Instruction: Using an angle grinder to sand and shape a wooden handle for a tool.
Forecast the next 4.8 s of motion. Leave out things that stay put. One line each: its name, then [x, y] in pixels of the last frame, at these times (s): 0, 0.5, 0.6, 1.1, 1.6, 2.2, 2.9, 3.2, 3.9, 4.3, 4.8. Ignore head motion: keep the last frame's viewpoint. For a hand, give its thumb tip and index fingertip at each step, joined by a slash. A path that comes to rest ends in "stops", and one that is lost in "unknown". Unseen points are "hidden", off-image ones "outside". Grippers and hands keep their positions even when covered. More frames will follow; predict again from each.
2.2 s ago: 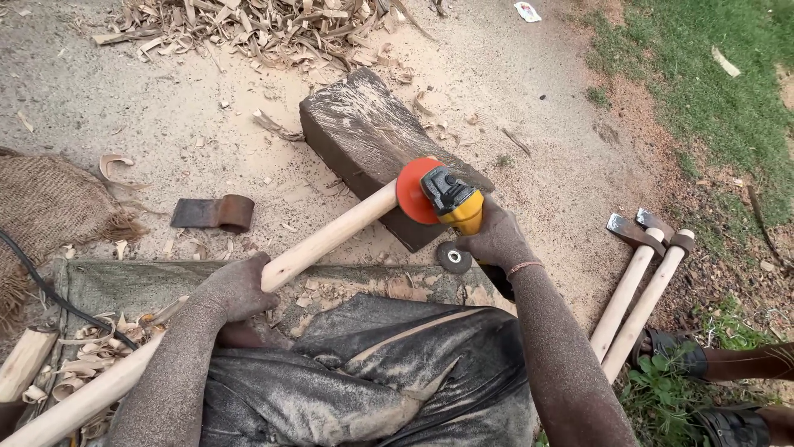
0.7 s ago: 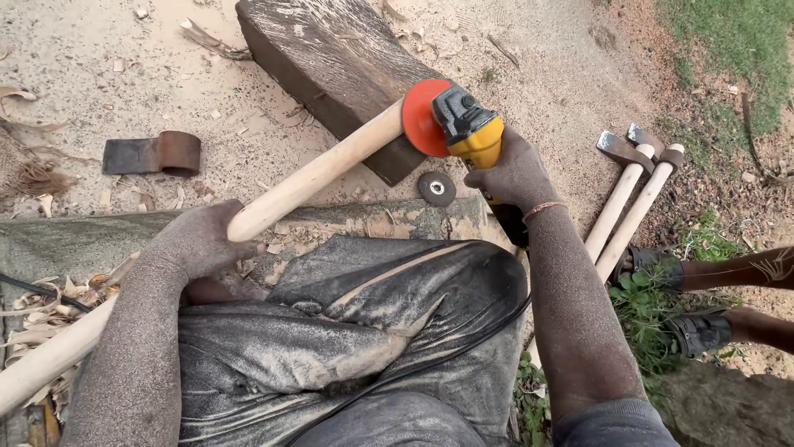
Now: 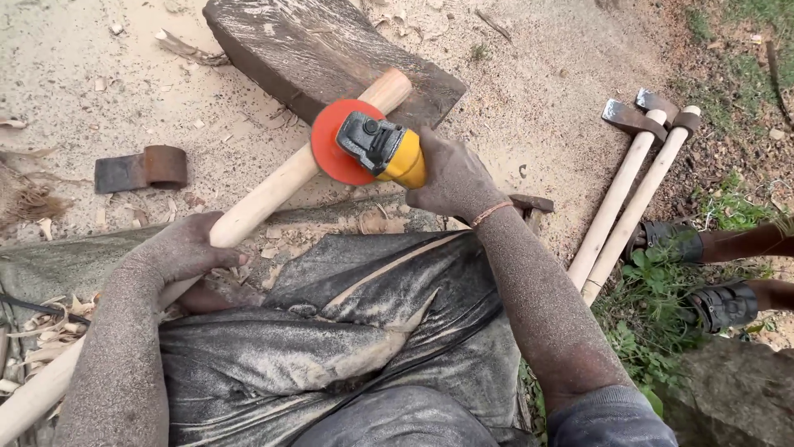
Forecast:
long pale wooden handle: [211, 242] [208, 227] [210, 241] [204, 243] [203, 243] [196, 250] [202, 249] [205, 250] stops
yellow angle grinder with orange disc: [401, 159] [409, 123] [419, 126] [413, 132] [416, 129] [412, 129] [421, 115] [401, 133] [423, 118] [419, 120] [423, 113]
left hand: [248, 266]/[233, 229] [255, 247]/[232, 213] [253, 256]/[234, 225] [253, 261]/[227, 232] [249, 256]/[231, 228] [248, 265]/[227, 228] [245, 254]/[218, 229] [249, 254]/[228, 228] [257, 264]/[230, 224] [248, 254]/[239, 225] [254, 259]/[242, 235]
right hand: [412, 197]/[419, 148] [408, 164]/[418, 109] [420, 165]/[426, 112] [417, 176]/[420, 125] [413, 166]/[417, 114] [407, 173]/[414, 121] [422, 159]/[427, 107] [410, 177]/[409, 125] [421, 160]/[427, 109] [418, 160]/[421, 110] [420, 154]/[427, 98]

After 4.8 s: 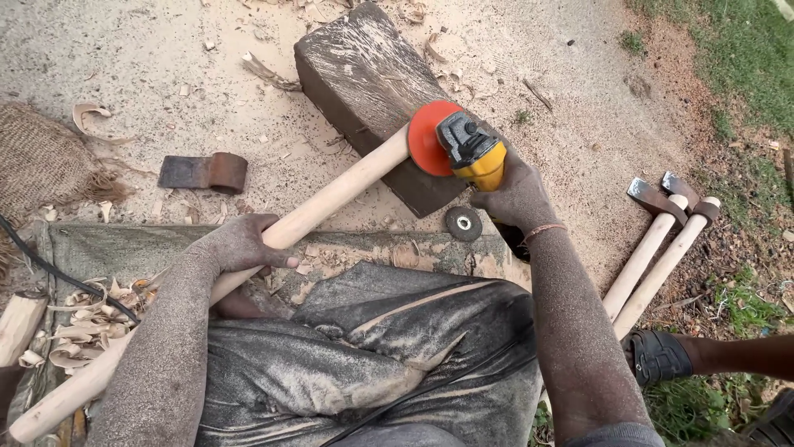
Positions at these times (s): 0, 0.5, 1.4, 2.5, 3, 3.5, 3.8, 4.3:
long pale wooden handle: [254, 255] [259, 257] [281, 236] [277, 246] [281, 242] [276, 245] [270, 251] [267, 243]
yellow angle grinder with orange disc: [483, 165] [476, 169] [476, 182] [420, 211] [416, 209] [440, 189] [429, 190] [434, 186]
left hand: [298, 268]/[287, 241] [299, 269]/[290, 241] [304, 261]/[279, 232] [297, 273]/[292, 233] [301, 273]/[296, 228] [305, 271]/[295, 231] [294, 270]/[291, 238] [293, 269]/[272, 232]
right hand: [473, 201]/[488, 152] [468, 203]/[482, 160] [463, 224]/[476, 175] [424, 251]/[425, 193] [418, 245]/[418, 190] [431, 227]/[439, 174] [432, 228]/[435, 186] [428, 226]/[435, 175]

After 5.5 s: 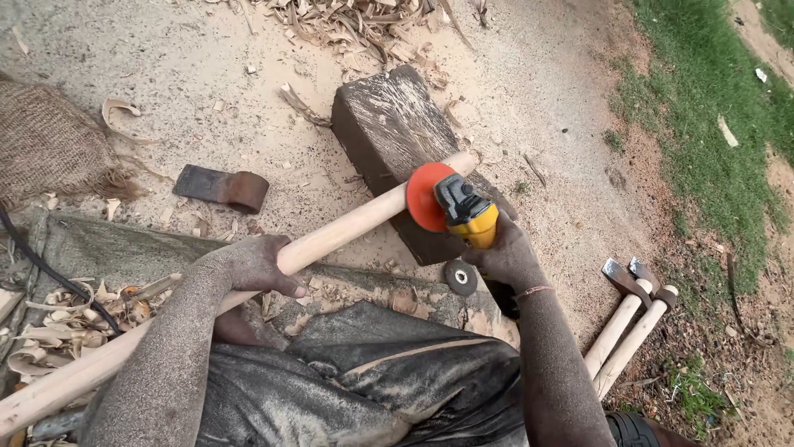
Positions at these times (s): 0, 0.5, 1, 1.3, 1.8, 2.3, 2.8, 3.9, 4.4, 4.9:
long pale wooden handle: [267, 272] [259, 273] [260, 274] [264, 273] [252, 280] [321, 262] [318, 258] [301, 259] [306, 257] [294, 262]
yellow angle grinder with orange disc: [476, 225] [454, 228] [429, 240] [472, 214] [505, 227] [431, 267] [428, 270] [415, 265] [413, 270] [406, 268]
left hand: [303, 301]/[293, 256] [297, 292]/[286, 264] [299, 297]/[290, 263] [303, 285]/[291, 262] [272, 306]/[264, 270] [300, 298]/[299, 262] [310, 304]/[301, 259] [300, 307]/[297, 255] [298, 307]/[292, 256] [295, 307]/[289, 262]
right hand: [457, 260]/[467, 215] [446, 264]/[449, 221] [427, 273]/[430, 229] [460, 246]/[472, 210] [492, 260]/[505, 222] [432, 298]/[441, 248] [428, 306]/[439, 253] [416, 303]/[426, 256] [418, 305]/[425, 258] [408, 305]/[415, 256]

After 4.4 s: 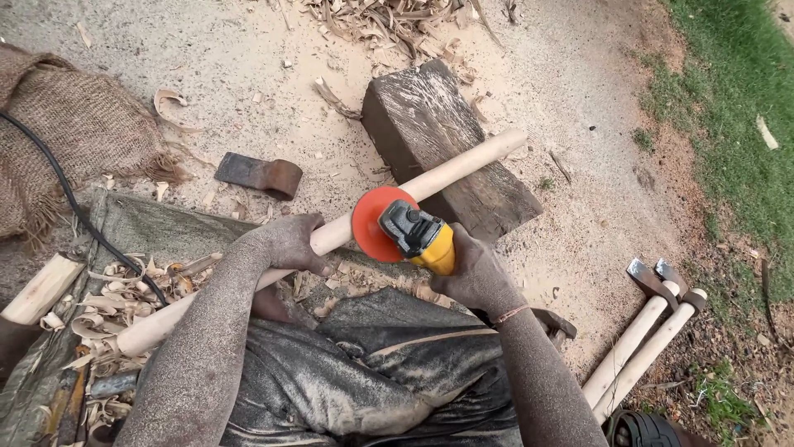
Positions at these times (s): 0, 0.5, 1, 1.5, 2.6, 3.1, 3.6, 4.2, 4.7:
long pale wooden handle: [333, 236] [322, 241] [327, 236] [326, 236] [297, 248] [287, 248] [284, 250] [294, 242] [296, 246]
yellow angle grinder with orange disc: [434, 250] [428, 248] [441, 235] [439, 239] [493, 209] [521, 201] [507, 203] [508, 195] [507, 205]
left hand: [326, 281]/[319, 236] [324, 281]/[316, 241] [316, 282]/[316, 242] [320, 283]/[316, 242] [290, 277]/[289, 246] [295, 285]/[287, 245] [299, 282]/[293, 248] [271, 282]/[265, 261] [255, 272]/[246, 257]
right hand: [439, 282]/[445, 238] [430, 282]/[437, 236] [437, 264]/[439, 220] [435, 270]/[441, 221] [483, 237]/[492, 204] [499, 231]/[516, 200] [489, 234]/[505, 203] [491, 225]/[504, 196] [494, 237]/[502, 203]

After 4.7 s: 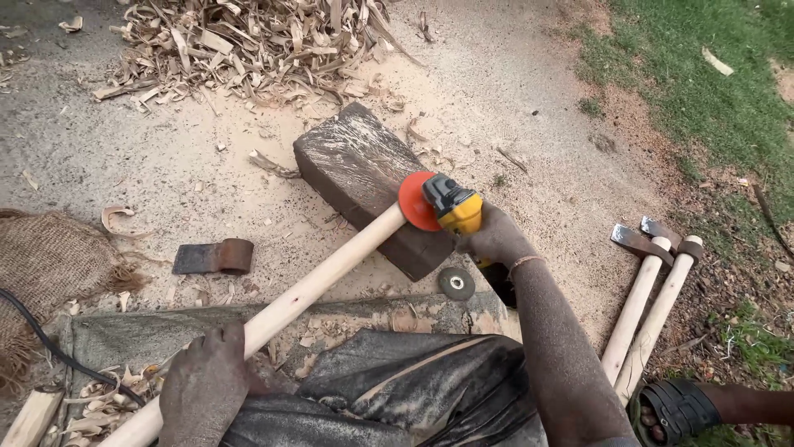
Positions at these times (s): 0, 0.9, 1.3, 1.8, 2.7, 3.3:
long pale wooden handle: [275, 317] [271, 316] [255, 316] [273, 313] stops
yellow angle grinder with orange disc: [462, 215] [410, 273] [488, 189] [517, 244] [511, 261] [326, 348]
left hand: [238, 356]/[226, 344] [242, 364]/[226, 341] [259, 355]/[237, 327] [458, 378]/[460, 335] [503, 373]/[481, 298] [347, 394]/[348, 353]
right hand: [458, 251]/[458, 214] [420, 310]/[423, 264] [478, 220]/[488, 195] [512, 250]/[499, 236] [505, 262]/[479, 250] [356, 388]/[343, 345]

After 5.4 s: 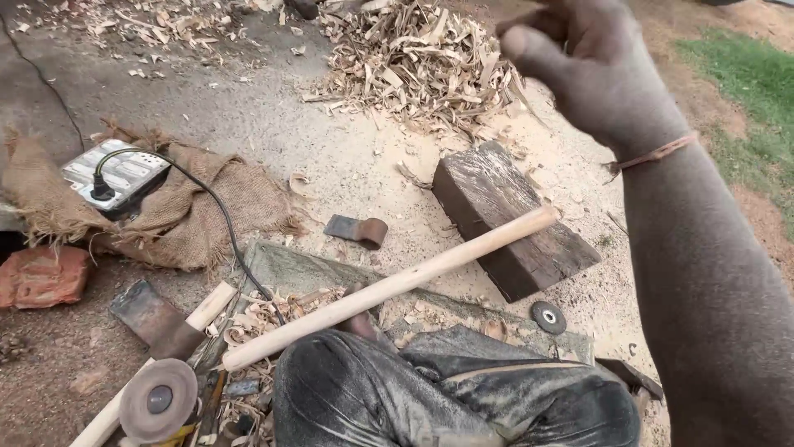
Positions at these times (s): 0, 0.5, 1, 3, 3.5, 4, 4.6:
long pale wooden handle: [399, 283] [401, 273] [503, 200] hidden hidden [458, 324] [392, 193]
rusty iron axe head: [356, 230] [356, 230] [356, 230] [377, 230] [378, 227] [410, 254] [439, 268]
right hand: [515, 62]/[510, 17] [445, 259]/[440, 245] [535, 249]/[558, 227] unknown

